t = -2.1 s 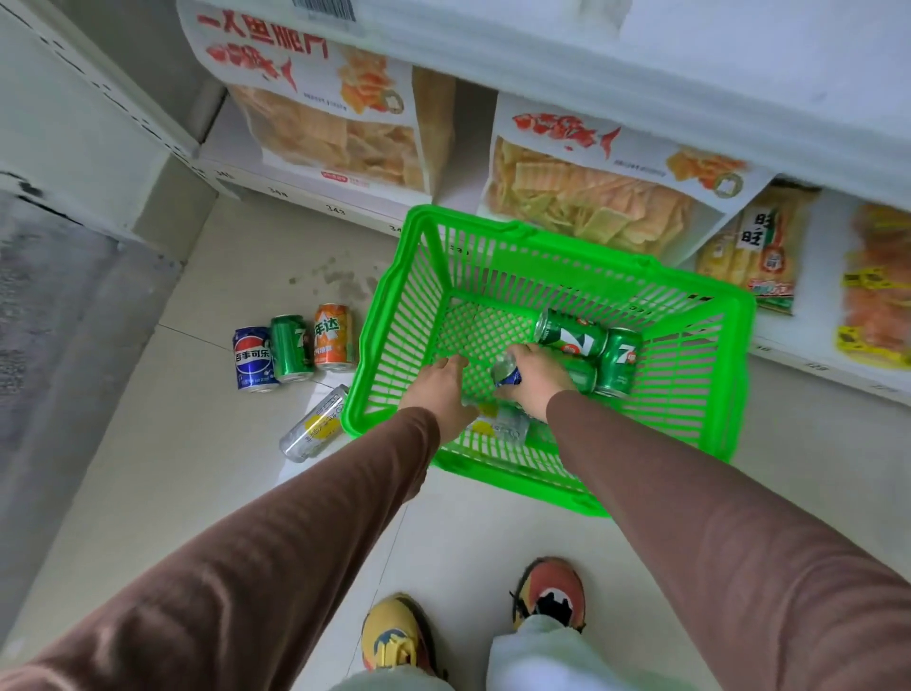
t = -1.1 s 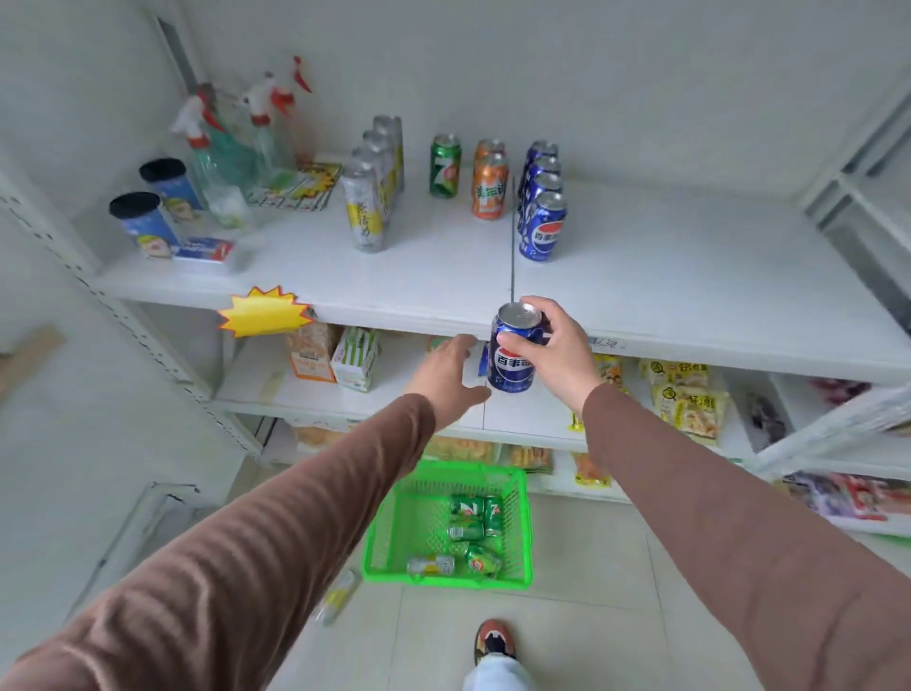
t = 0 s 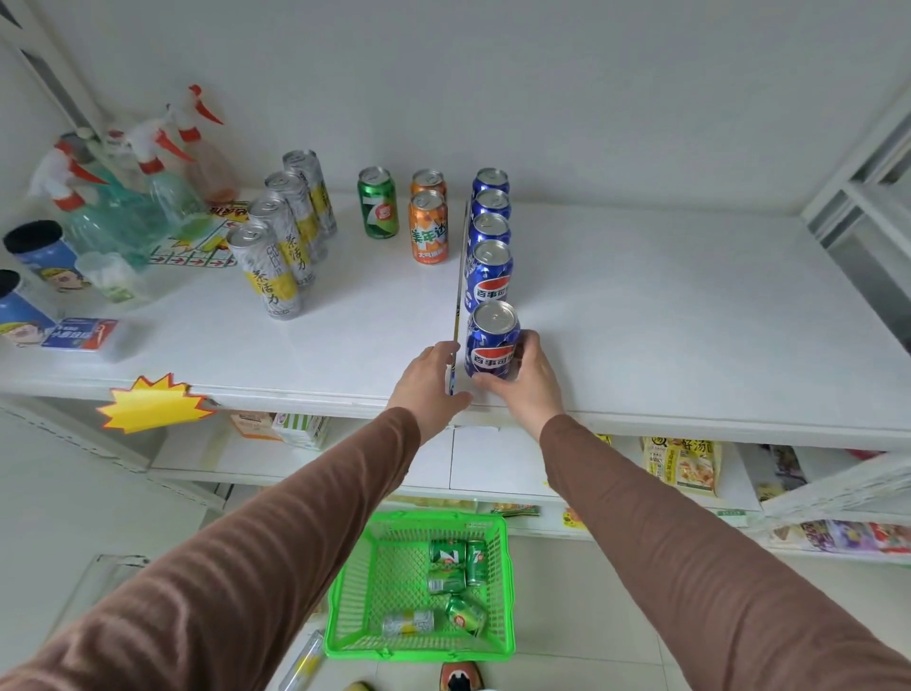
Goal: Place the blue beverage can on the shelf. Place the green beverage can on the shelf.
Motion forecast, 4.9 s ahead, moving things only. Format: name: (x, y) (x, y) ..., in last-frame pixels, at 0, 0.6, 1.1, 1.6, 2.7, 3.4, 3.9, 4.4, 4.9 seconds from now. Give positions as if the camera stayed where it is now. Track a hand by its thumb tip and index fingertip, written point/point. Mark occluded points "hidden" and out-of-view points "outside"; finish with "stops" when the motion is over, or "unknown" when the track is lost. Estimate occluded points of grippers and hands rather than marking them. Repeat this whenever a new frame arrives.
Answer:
blue Pepsi can: (492, 341) (491, 309) stops
slim silver and yellow can: (408, 623) (408, 623) (408, 623) (408, 623) (408, 623) (398, 600) (346, 558) (272, 442) (222, 344)
left hand: (470, 391)/(456, 342) (472, 368)/(459, 325) (457, 387)/(443, 343) (382, 544)/(374, 493) (382, 624)/(374, 603) (379, 619)/(370, 597) (318, 595)/(305, 552) (221, 481)/(204, 426) (211, 397)/(197, 352)
right hand: (472, 376)/(505, 341) (473, 342)/(500, 314) (475, 355)/(523, 309) (430, 509)/(433, 476) (400, 623)/(404, 602) (394, 605)/(404, 591) (340, 551)/(350, 536) (283, 461)/(297, 405) (233, 347)/(233, 293)

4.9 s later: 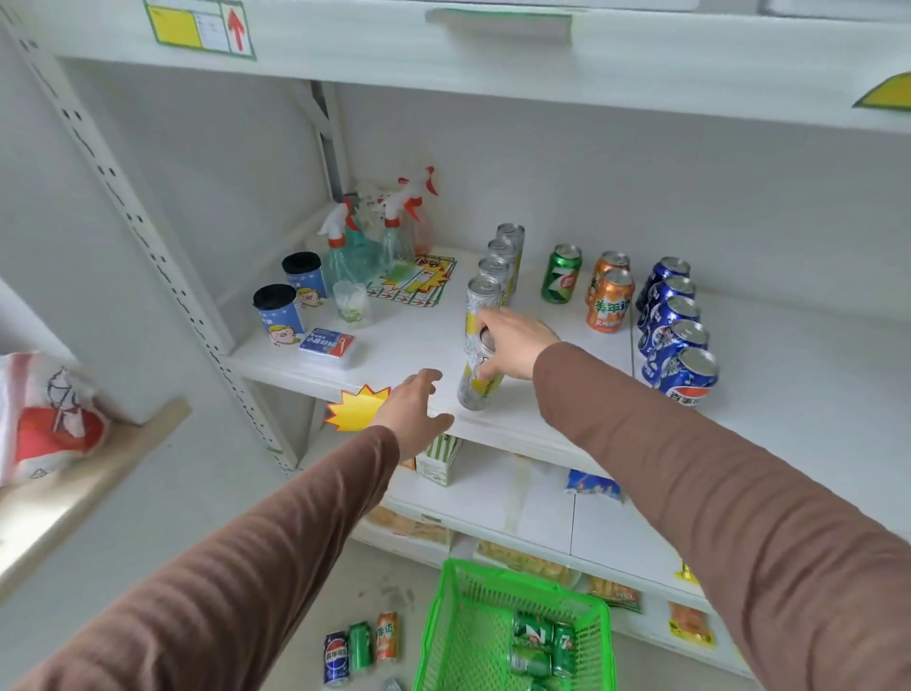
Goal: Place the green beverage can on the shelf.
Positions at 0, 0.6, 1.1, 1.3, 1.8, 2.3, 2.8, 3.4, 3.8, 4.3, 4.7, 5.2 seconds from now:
slim silver and yellow can: (481, 370) (477, 367) (471, 348) (473, 341) stops
green 7UP can: (530, 661) (530, 661) (530, 661) (530, 661) (530, 661) (530, 661) (530, 661) (530, 661) (523, 657) (513, 646) (534, 597) (584, 473)
left hand: (449, 413)/(438, 374) (441, 412)/(436, 373) (446, 397)/(439, 365) (450, 391)/(443, 358) (450, 404)/(440, 371) (463, 525)/(459, 484) (498, 690)/(487, 642) (502, 688)/(495, 656) (502, 674)/(495, 646) (498, 675)/(489, 642) (506, 637)/(491, 584) (560, 530)/(538, 458)
right hand: (479, 375)/(482, 331) (459, 409)/(487, 375) (456, 388)/(480, 370) (459, 380)/(483, 364) (462, 378)/(493, 355) (509, 494)/(513, 473) (571, 657)/(573, 644) (531, 683)/(535, 659) (527, 675)/(534, 645) (515, 667)/(526, 636) (523, 617)/(553, 578) (562, 477)/(602, 433)

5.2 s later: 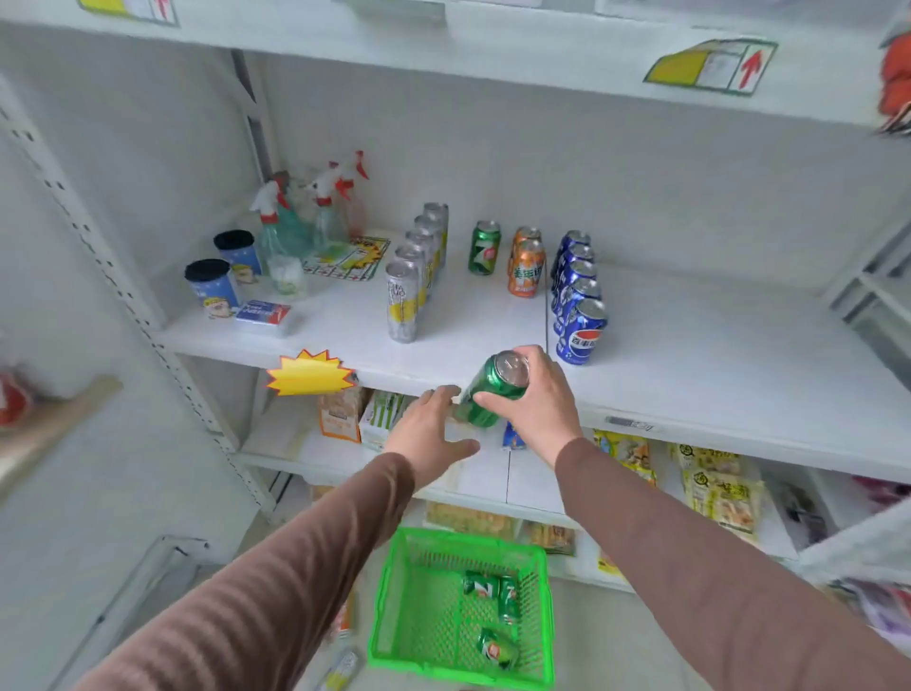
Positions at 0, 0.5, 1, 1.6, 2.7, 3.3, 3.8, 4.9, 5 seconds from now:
green 7UP can: (492, 389) (490, 330) (485, 301) (485, 296) (482, 262) (484, 255) stops
left hand: (477, 442)/(458, 388) (475, 365)/(457, 325) (468, 348)/(454, 310) (471, 345)/(458, 307) (471, 312)/(461, 284) (453, 404)/(449, 365) (442, 589)/(433, 551) (462, 647)/(456, 624) (461, 645)/(453, 622)
right hand: (476, 397)/(509, 361) (468, 333)/(502, 313) (469, 328)/(500, 295) (469, 321)/(495, 310) (467, 282)/(486, 272) (472, 389)/(467, 370) (503, 555)/(500, 542) (488, 655)/(495, 633) (481, 645)/(491, 628)

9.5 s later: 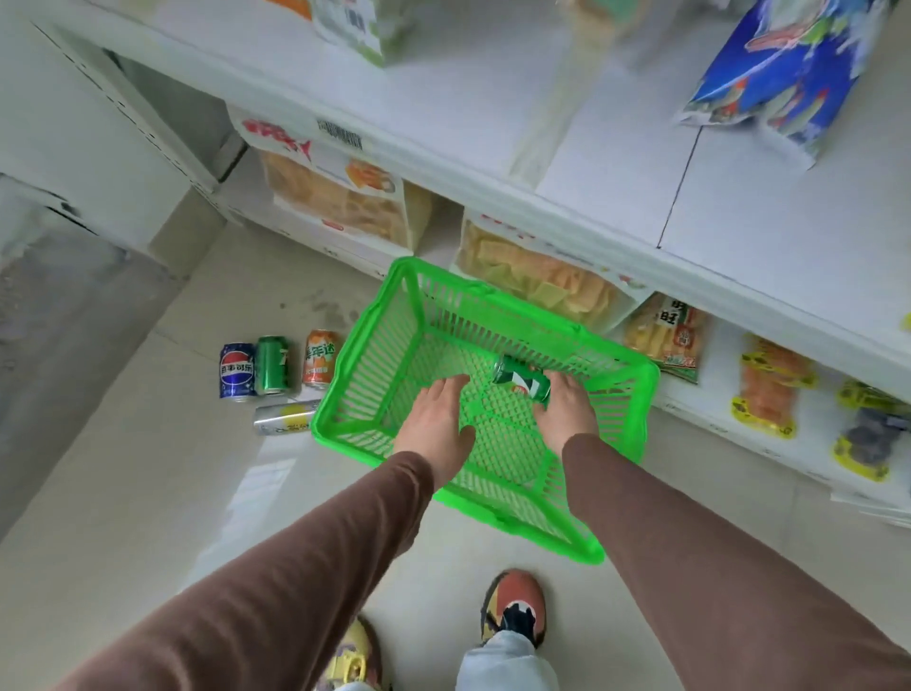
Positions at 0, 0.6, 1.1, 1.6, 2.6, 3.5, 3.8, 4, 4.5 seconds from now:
left hand: (469, 426)/(463, 375) (473, 407)/(465, 370) (461, 414)/(444, 347) unknown
right hand: (540, 402)/(547, 375) (524, 390)/(530, 374) (502, 405)/(551, 376) unknown

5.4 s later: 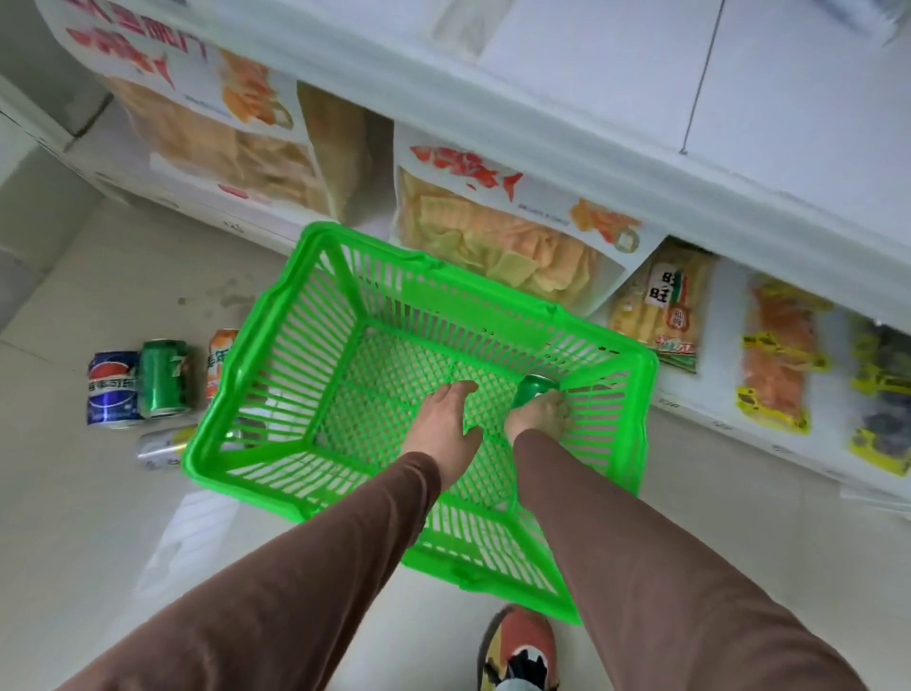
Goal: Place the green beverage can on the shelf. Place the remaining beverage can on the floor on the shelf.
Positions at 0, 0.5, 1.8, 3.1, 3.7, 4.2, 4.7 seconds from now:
green 7UP can: (534, 395) (493, 397) hidden hidden hidden hidden hidden
left hand: (477, 429)/(471, 385) (444, 428)/(436, 386) unknown
right hand: (522, 410)/(548, 400) (468, 405)/(508, 396) unknown

